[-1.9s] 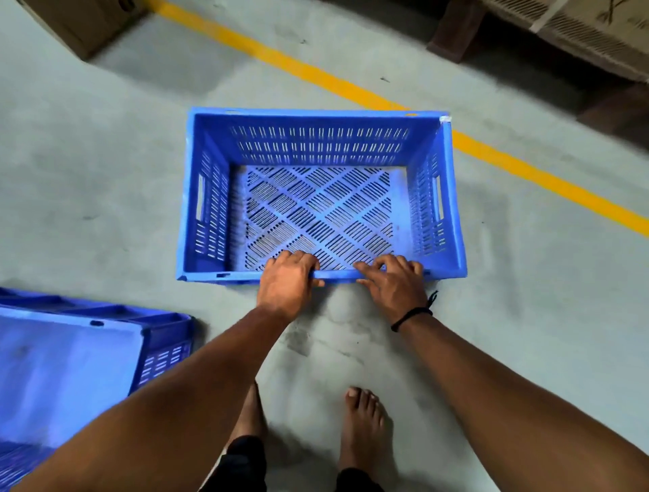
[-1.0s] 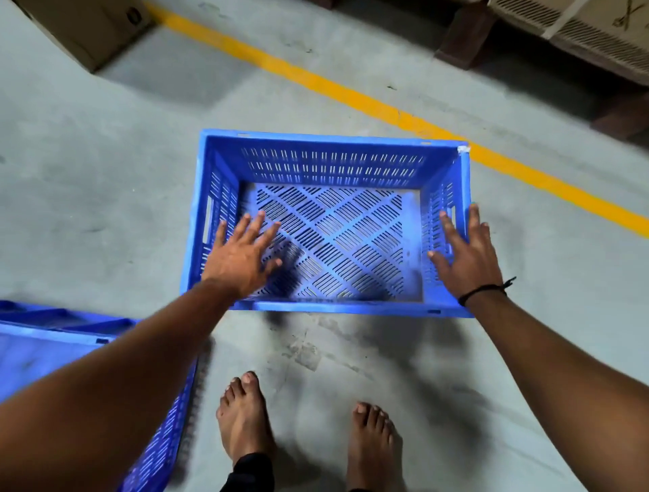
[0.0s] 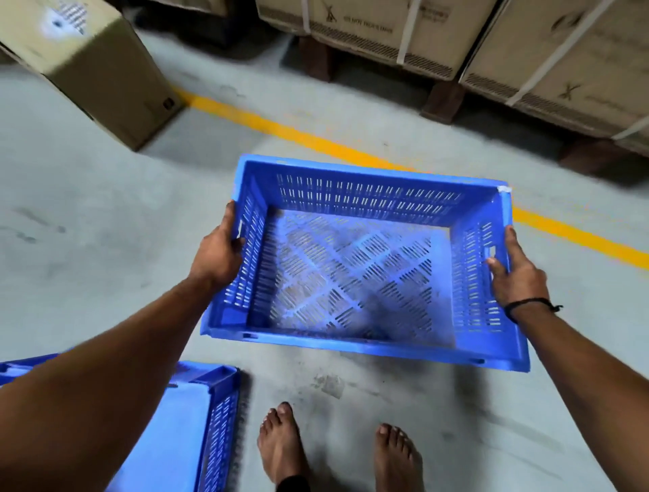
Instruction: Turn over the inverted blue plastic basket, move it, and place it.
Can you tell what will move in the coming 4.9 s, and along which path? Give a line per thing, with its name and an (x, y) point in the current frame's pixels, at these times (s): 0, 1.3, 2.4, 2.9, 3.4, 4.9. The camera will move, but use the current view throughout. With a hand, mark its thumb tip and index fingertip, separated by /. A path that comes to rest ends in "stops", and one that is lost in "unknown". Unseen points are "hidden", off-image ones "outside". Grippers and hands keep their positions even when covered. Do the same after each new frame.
blue plastic basket with slotted base: (367, 264) hidden outside outside outside outside

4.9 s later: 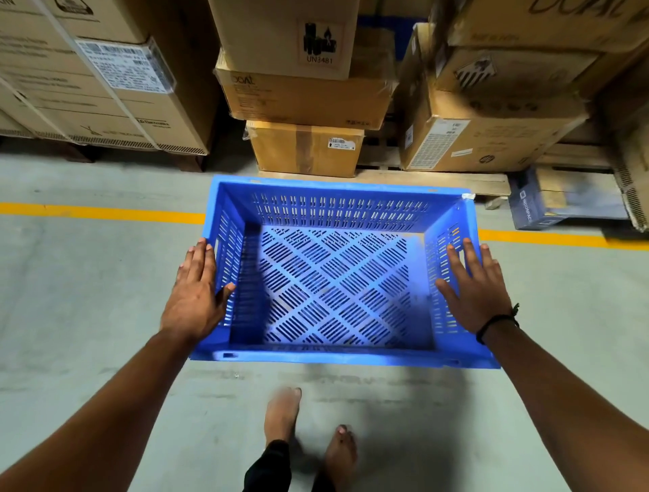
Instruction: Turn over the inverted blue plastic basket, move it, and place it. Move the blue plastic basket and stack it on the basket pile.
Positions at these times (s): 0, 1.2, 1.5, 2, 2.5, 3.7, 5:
blue plastic basket with slotted base: (343, 274) (349, 232) stops
left hand: (230, 285)/(206, 249) outside unknown
right hand: (438, 277)/(451, 258) (232, 425)/(247, 320) outside unknown

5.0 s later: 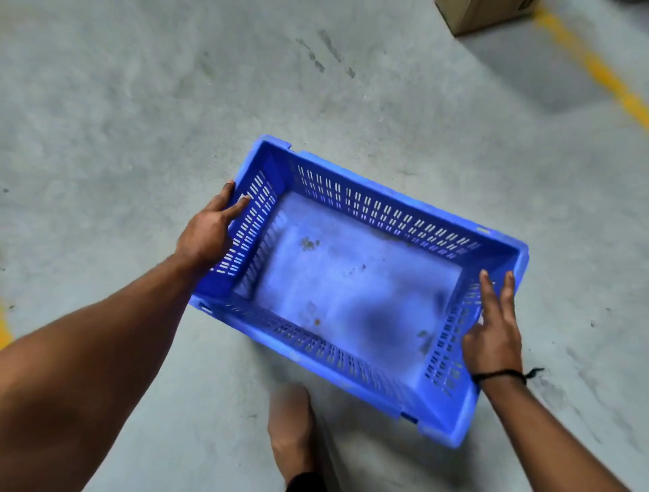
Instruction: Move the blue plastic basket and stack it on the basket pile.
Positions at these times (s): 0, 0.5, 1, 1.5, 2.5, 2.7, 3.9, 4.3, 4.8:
blue plastic basket with solid base: (357, 289) (363, 266) (365, 263) (378, 255) (581, 203) outside hidden hidden hidden
left hand: (218, 232)/(246, 195) (230, 243)/(252, 211) (236, 249)/(255, 214) (263, 242)/(237, 201) (324, 57)/outside unknown
right hand: (485, 335)/(484, 274) (492, 280)/(492, 230) (501, 291)/(479, 241) (492, 248)/(529, 207) outside unknown

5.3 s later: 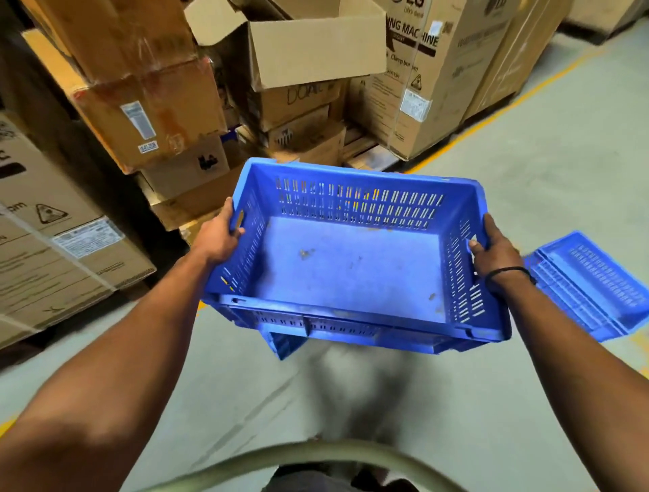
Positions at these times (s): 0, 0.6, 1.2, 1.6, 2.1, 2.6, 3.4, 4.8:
blue plastic basket with solid base: (357, 259) (314, 232) (300, 224) (303, 225) (301, 225) stops
left hand: (241, 228)/(227, 196) (222, 241)/(197, 222) (227, 244)/(201, 232) (232, 243)/(207, 233) (239, 263)/(218, 233) (241, 258)/(221, 239) (261, 246)/(231, 241) (241, 267)/(216, 238)
right hand: (471, 240)/(487, 215) (383, 182)/(383, 163) (348, 168)/(344, 153) (348, 168)/(343, 153) (355, 185)/(351, 173) (352, 181)/(347, 165) (358, 184)/(350, 172) (363, 176)/(339, 162)

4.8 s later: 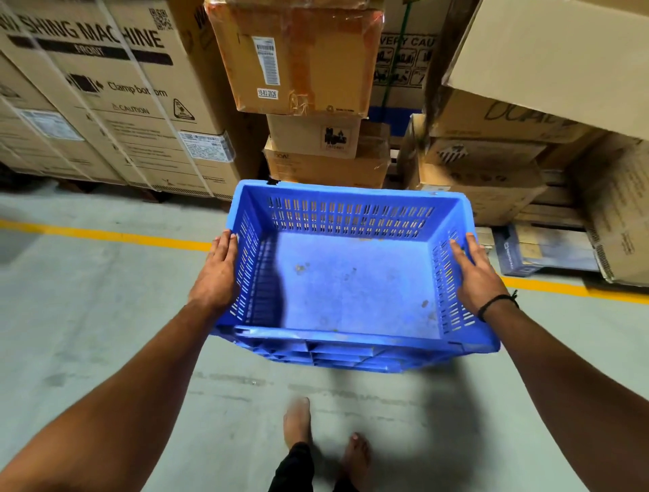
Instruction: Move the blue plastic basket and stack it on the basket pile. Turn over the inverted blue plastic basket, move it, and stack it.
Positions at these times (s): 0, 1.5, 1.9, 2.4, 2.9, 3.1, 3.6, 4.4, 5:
left hand: (228, 281)/(228, 233) (252, 307)/(226, 273) (220, 389)/(187, 347) outside unknown
right hand: (472, 284)/(455, 242) (434, 315)/(452, 271) (363, 365)/(382, 306) outside outside outside unknown

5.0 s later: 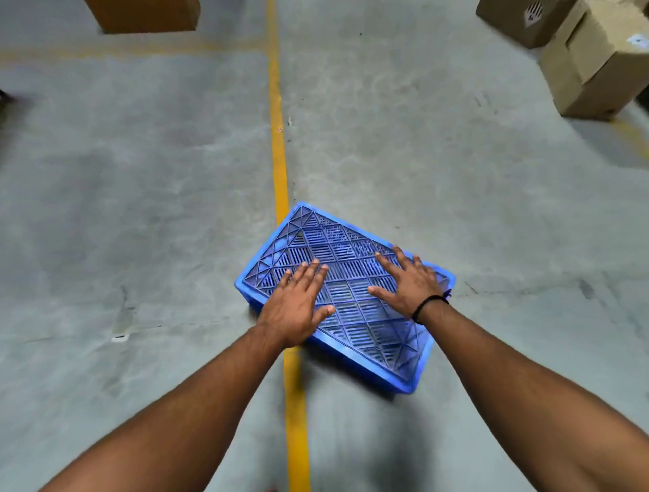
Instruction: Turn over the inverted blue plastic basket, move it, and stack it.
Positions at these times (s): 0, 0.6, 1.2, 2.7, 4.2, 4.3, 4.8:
blue plastic basket with ribbed slotted base: (345, 296) (349, 299) (370, 257) (369, 242) (361, 261) (362, 260) (388, 256)
left hand: (339, 306)/(323, 261) (322, 328)/(326, 294) (330, 298)/(331, 269) (356, 248)/(343, 229) (355, 237)/(343, 194) (359, 237)/(348, 206) (375, 269)/(364, 256)
right hand: (367, 288)/(378, 252) (361, 264)/(367, 240) (370, 234)/(381, 204) (395, 251)/(391, 236) (381, 237)/(402, 223) (384, 238)/(404, 223) (407, 275)/(421, 264)

